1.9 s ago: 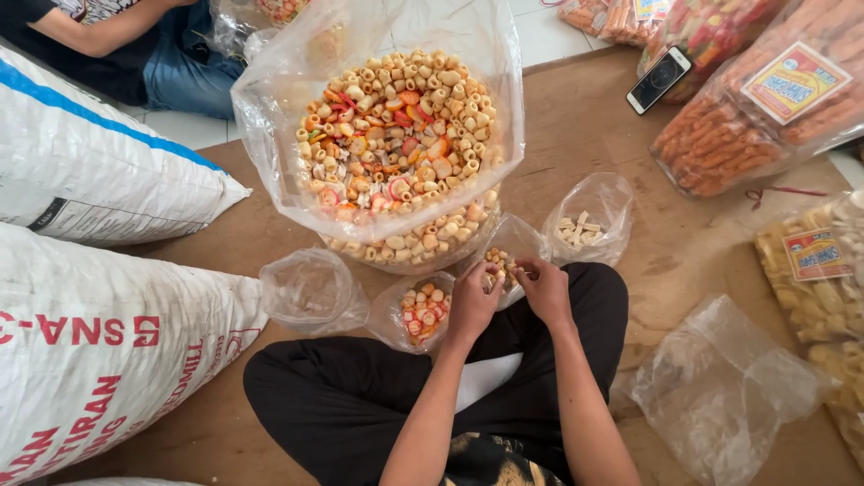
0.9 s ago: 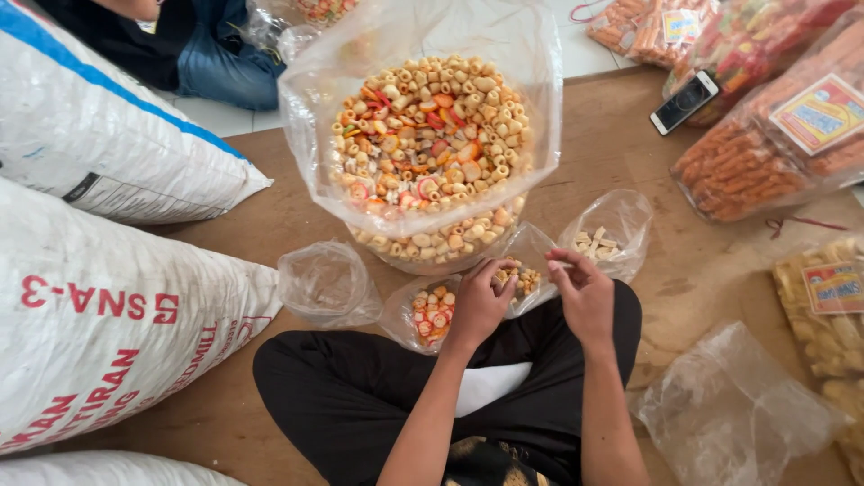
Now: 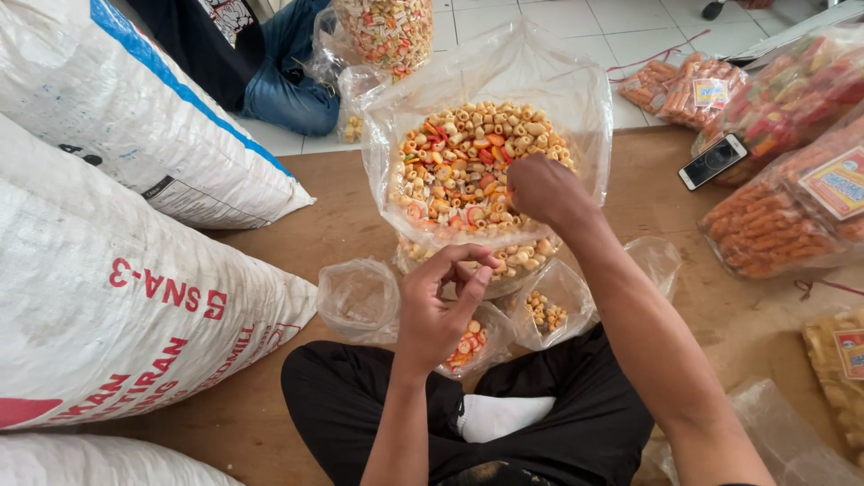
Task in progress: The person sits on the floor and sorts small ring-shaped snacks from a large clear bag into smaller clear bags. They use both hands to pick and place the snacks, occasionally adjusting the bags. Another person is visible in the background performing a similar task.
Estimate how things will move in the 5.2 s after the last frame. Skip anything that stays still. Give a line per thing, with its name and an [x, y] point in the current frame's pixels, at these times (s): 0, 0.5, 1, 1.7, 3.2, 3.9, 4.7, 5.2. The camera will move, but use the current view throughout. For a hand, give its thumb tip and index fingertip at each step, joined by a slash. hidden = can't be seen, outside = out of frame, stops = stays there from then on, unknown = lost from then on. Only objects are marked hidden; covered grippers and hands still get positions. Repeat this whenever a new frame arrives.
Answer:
orange round cracker: hidden [534, 152] [533, 156] [476, 328] hidden hidden hidden hidden
left hand: [489, 269]/[493, 254] [514, 197]/[506, 186] [499, 173]/[497, 186] [449, 340]/[449, 331] [462, 308]/[469, 290] [490, 218]/[497, 207] [507, 210]/[504, 191] [538, 344]/[531, 329]
right hand: [517, 202]/[517, 204] [541, 162]/[541, 160] [534, 156]/[538, 150] [483, 333]/[480, 327] [512, 220]/[499, 218] [507, 220]/[505, 212] [565, 312]/[568, 292] [565, 317]/[570, 303]

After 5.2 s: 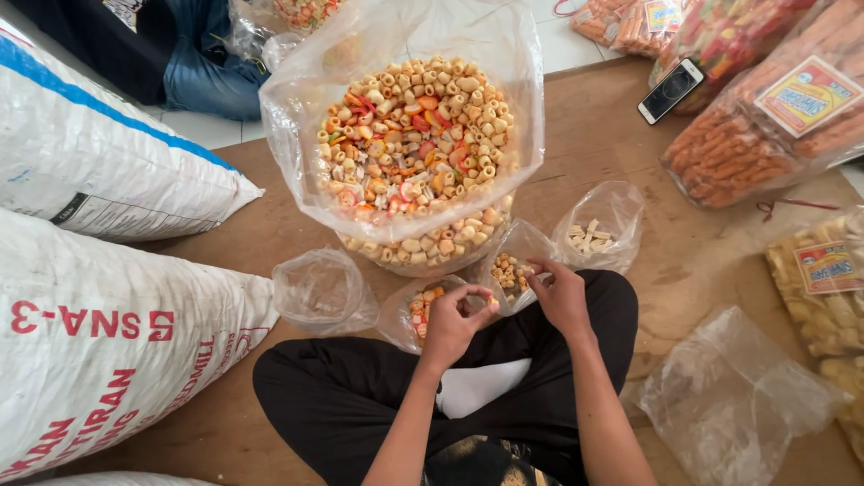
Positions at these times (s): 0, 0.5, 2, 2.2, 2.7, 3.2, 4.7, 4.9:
tan ring snack: [493, 304] [511, 269] hidden hidden hidden hidden hidden hidden
yellow round cracker: hidden hidden hidden hidden hidden hidden [443, 135] [480, 254]
orange round cracker: hidden hidden hidden hidden hidden hidden [404, 163] [423, 271]
left hand: [497, 309]/[489, 294] [517, 273]/[517, 264] [416, 226]/[420, 201] [426, 158]/[428, 140] [438, 151]/[445, 152] [440, 154]/[436, 156] [404, 172]/[401, 168] [427, 282]/[418, 272]
right hand: [525, 275]/[529, 261] [555, 279]/[559, 269] [456, 158]/[462, 160] [452, 132]/[458, 133] [468, 104]/[466, 99] [472, 123]/[476, 127] [452, 135]/[448, 133] [488, 261]/[486, 249]

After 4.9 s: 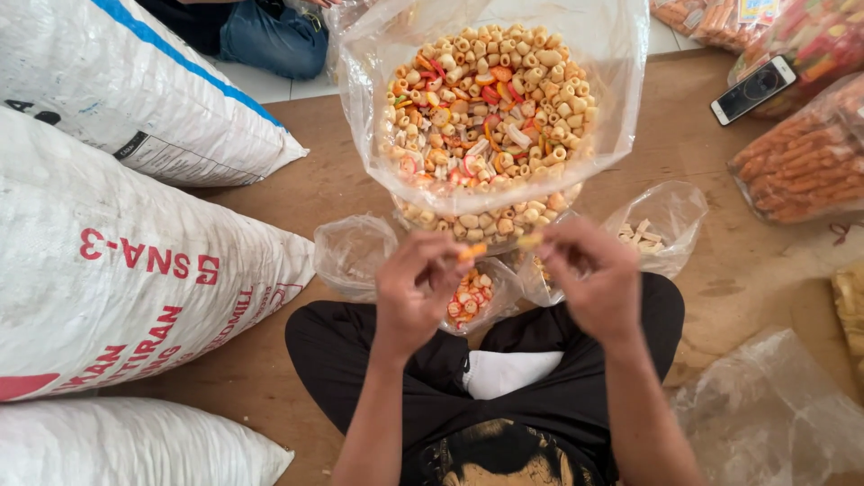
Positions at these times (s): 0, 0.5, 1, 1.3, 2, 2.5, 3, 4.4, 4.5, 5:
yellow round cracker: [531, 242] [486, 294] hidden hidden hidden hidden hidden hidden hidden hidden
orange round cracker: [473, 251] [452, 301] hidden hidden hidden hidden hidden hidden hidden hidden
white stick snack: hidden hidden hidden hidden hidden [530, 82] [532, 84] [588, 270] [601, 269] [657, 249]
white stick snack: hidden hidden hidden hidden hidden hidden hidden [566, 287] [584, 283] [628, 249]
left hand: [475, 263]/[466, 252] [453, 305]/[450, 298] [441, 297]/[441, 282] [445, 290]/[446, 271] [484, 173]/[494, 149] [489, 128]/[495, 123] [484, 102]/[488, 109] [556, 299]/[549, 291] [573, 293]/[565, 286] [626, 253]/[618, 253]
right hand: [538, 249]/[538, 237] [494, 300]/[491, 291] [487, 293]/[488, 282] [503, 297]/[494, 285] [526, 134]/[529, 135] [534, 94]/[540, 82] [535, 100]/[541, 89] [583, 282]/[592, 275] [599, 280]/[607, 272] [661, 251]/[672, 247]

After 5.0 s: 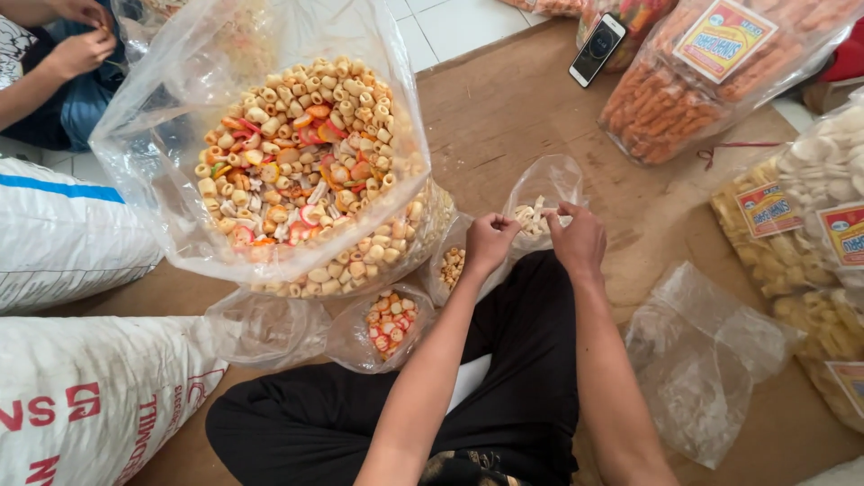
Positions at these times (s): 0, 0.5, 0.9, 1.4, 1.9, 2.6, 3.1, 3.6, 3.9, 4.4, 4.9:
red and white round cracker: hidden hidden hidden hidden hidden [341, 135] [352, 292] [390, 293] hidden hidden hidden
orange round cracker: hidden hidden hidden hidden hidden hidden [334, 300] [362, 310] hidden hidden hidden
left hand: [519, 225]/[515, 226] [526, 209]/[523, 219] [473, 261]/[483, 252] [278, 191]/[289, 184] [365, 162]/[361, 151] [347, 151]/[340, 147] [332, 305]/[330, 301] [362, 313]/[359, 309] [359, 315]/[357, 305] [302, 302]/[297, 285] [256, 230]/[259, 217]
right hand: [550, 213]/[559, 206] [561, 249]/[562, 241] [536, 231]/[533, 216] [372, 154]/[371, 146] [384, 142]/[378, 139] [352, 146]/[348, 126] [354, 301]/[353, 285] [398, 295]/[391, 286] [402, 293]/[396, 282] [335, 229]/[333, 217] [327, 187]/[325, 188]

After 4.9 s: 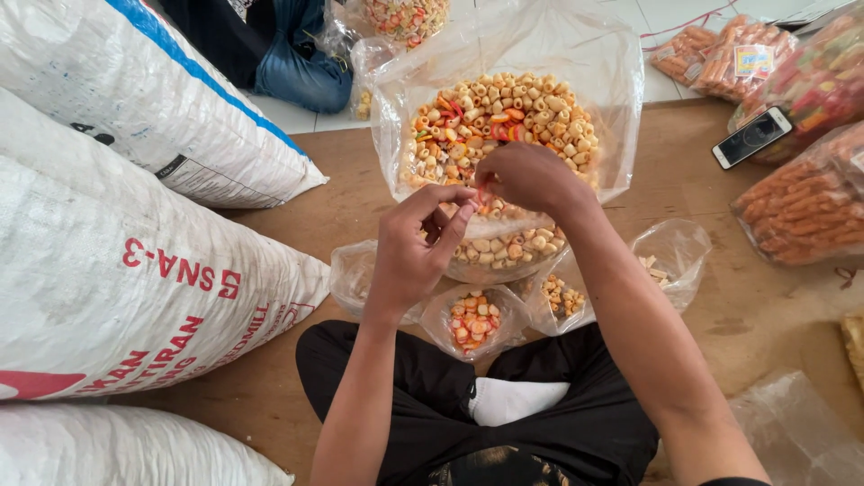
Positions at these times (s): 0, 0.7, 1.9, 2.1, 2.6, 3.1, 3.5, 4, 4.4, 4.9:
red and white round cracker: hidden hidden [525, 152] [515, 255] [479, 320] hidden hidden hidden hidden hidden
orange round cracker: hidden hidden hidden [449, 266] [449, 328] [458, 322] hidden hidden hidden hidden
left hand: [471, 208]/[475, 198] [494, 166]/[505, 163] [481, 173]/[477, 170] [444, 271]/[446, 265] [447, 330]/[447, 325] [457, 323]/[453, 314] [472, 319]/[474, 302] [475, 188]/[483, 174] [467, 189]/[471, 187] [447, 161]/[451, 156]
right hand: [488, 191]/[483, 191] [534, 140]/[531, 135] [530, 158]/[530, 143] [516, 257]/[522, 245] [485, 322]/[483, 311] [506, 319]/[499, 305] [508, 316]/[503, 304] [495, 187]/[498, 181] [500, 182]/[499, 183] [471, 205]/[468, 201]

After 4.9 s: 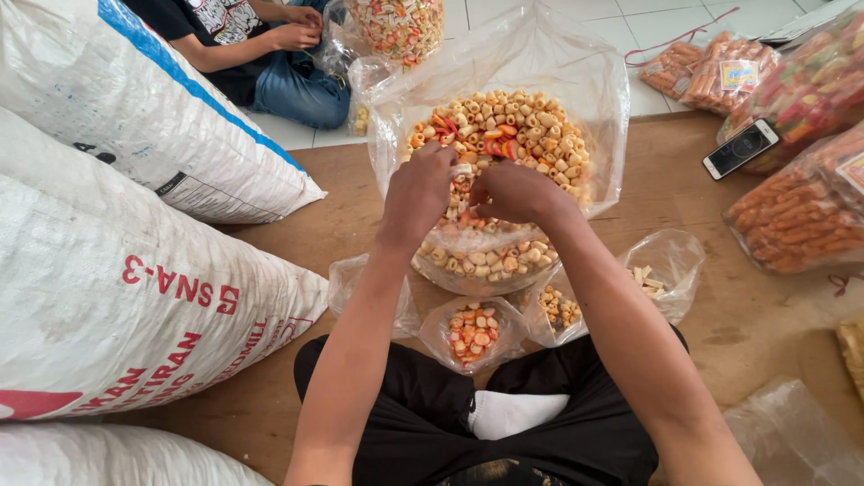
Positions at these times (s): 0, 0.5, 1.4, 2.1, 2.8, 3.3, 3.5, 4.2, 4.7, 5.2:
white stick snack: [460, 169] [468, 167] [619, 299] [656, 264] hidden hidden hidden hidden hidden hidden
white stick snack: hidden [483, 182] [650, 291] hidden hidden hidden hidden hidden hidden hidden
orange round cracker: hidden hidden hidden hidden hidden hidden hidden [530, 143] [568, 209] [498, 313]
yellow-orange round cracker: hidden hidden hidden hidden hidden hidden hidden hidden [521, 167] [470, 317]
left hand: [451, 173]/[454, 169] [469, 169]/[469, 161] [620, 302]/[616, 295] [668, 268]/[656, 260] [550, 206]/[562, 185] [477, 179]/[484, 165] [479, 179]/[485, 164] [496, 169]/[504, 170] [511, 177]/[517, 165] [469, 320]/[467, 312]
right hand: [474, 215]/[471, 211] [491, 187]/[487, 174] [655, 292]/[661, 287] [683, 297]/[689, 287] [584, 205]/[591, 190] [504, 182]/[495, 177] [503, 174]/[501, 174] [545, 147]/[549, 150] [573, 221]/[577, 212] [507, 315]/[504, 313]

